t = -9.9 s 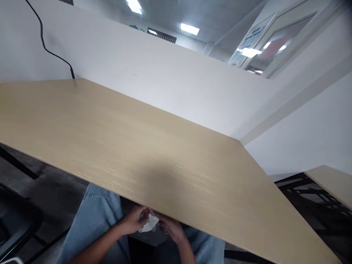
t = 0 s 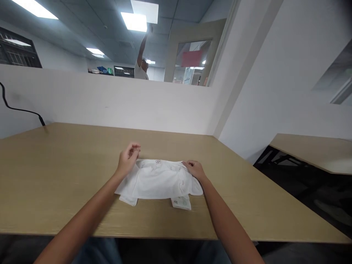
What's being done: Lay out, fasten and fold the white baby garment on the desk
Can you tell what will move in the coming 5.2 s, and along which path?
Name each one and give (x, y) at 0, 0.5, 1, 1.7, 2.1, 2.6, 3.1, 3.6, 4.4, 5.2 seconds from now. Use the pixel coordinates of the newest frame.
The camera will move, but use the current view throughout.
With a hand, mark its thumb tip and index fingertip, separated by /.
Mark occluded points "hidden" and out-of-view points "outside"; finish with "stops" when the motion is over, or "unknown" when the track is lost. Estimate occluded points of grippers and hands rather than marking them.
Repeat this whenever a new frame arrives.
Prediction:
left hand: (137, 151)/(138, 151) (134, 162)/(131, 163) (130, 163)/(129, 164) (129, 155)/(127, 159) (126, 154)/(126, 158) (160, 157)/(158, 160) (144, 172)/(145, 165) (141, 174)/(137, 174) (130, 164)/(131, 162) (135, 166)/(134, 164)
right hand: (183, 163)/(188, 169) (188, 158)/(190, 164) (186, 161)/(187, 165) (188, 159)/(189, 164) (185, 163)/(187, 168) (185, 160)/(188, 165) (177, 160)/(170, 161) (180, 177)/(184, 177) (181, 178)/(184, 178) (183, 166)/(182, 164)

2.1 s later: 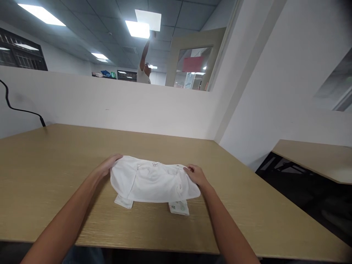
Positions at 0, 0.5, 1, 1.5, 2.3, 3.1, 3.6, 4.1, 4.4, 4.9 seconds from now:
left hand: (124, 157)/(123, 160) (158, 161)/(156, 164) (142, 176)/(143, 169) (138, 178)/(134, 178) (128, 167)/(129, 164) (132, 170)/(132, 167) (133, 169)/(134, 162) (134, 169)/(133, 163) (134, 169)/(134, 163) (132, 167)/(133, 161)
right hand: (185, 168)/(187, 173) (185, 165)/(187, 170) (176, 164)/(169, 165) (179, 182)/(183, 183) (179, 183)/(183, 184) (182, 171)/(181, 168) (184, 171)/(187, 167) (177, 172)/(177, 167) stops

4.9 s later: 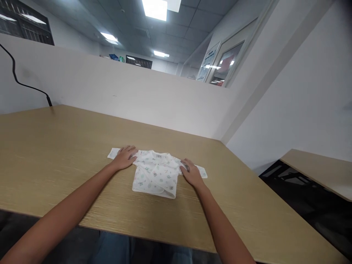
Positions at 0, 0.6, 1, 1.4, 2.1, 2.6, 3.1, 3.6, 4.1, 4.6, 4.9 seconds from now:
left hand: (137, 157)/(138, 151) (140, 175)/(133, 174) (138, 172)/(130, 172) (136, 170)/(125, 169) (137, 156)/(138, 154) stops
right hand: (182, 166)/(181, 161) (170, 172)/(171, 172) (169, 173)/(170, 173) (171, 171)/(172, 172) (166, 198)/(162, 201) (161, 188)/(168, 189) (165, 189)/(162, 189) (172, 200)/(169, 200) (166, 167)/(163, 159) (164, 164)/(162, 160) (166, 160)/(165, 160)

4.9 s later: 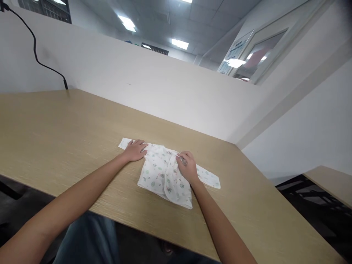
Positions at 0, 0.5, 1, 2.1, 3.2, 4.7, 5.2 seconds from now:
white patterned baby garment: (166, 174) (166, 173) (168, 169) stops
left hand: (146, 150)/(148, 146) (148, 149)/(149, 146) (148, 150)/(150, 146) (163, 182)/(163, 184) (148, 151)/(149, 146) (151, 148)/(152, 144) (167, 172)/(167, 160)
right hand: (178, 157)/(176, 157) (189, 161)/(189, 156) (193, 162)/(194, 157) (178, 164)/(177, 158) (175, 153)/(172, 152) (183, 171)/(180, 171) (171, 169)/(173, 159)

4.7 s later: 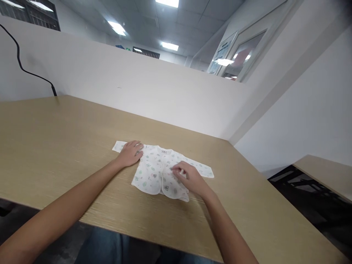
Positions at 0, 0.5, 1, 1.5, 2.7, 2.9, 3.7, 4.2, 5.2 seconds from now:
left hand: (143, 151)/(144, 146) (160, 174)/(160, 161) (163, 179)/(163, 163) (142, 154)/(141, 147) (147, 157)/(146, 149) (138, 150)/(136, 144) (161, 173)/(161, 161) (143, 154)/(142, 147) (156, 170)/(160, 158)
right hand: (175, 171)/(172, 171) (164, 170)/(166, 159) (162, 172)/(165, 159) (183, 166)/(187, 159) (182, 166)/(183, 159) (196, 166)/(198, 162) (167, 169)/(169, 159) (187, 165)/(190, 160) (169, 169)/(173, 158)

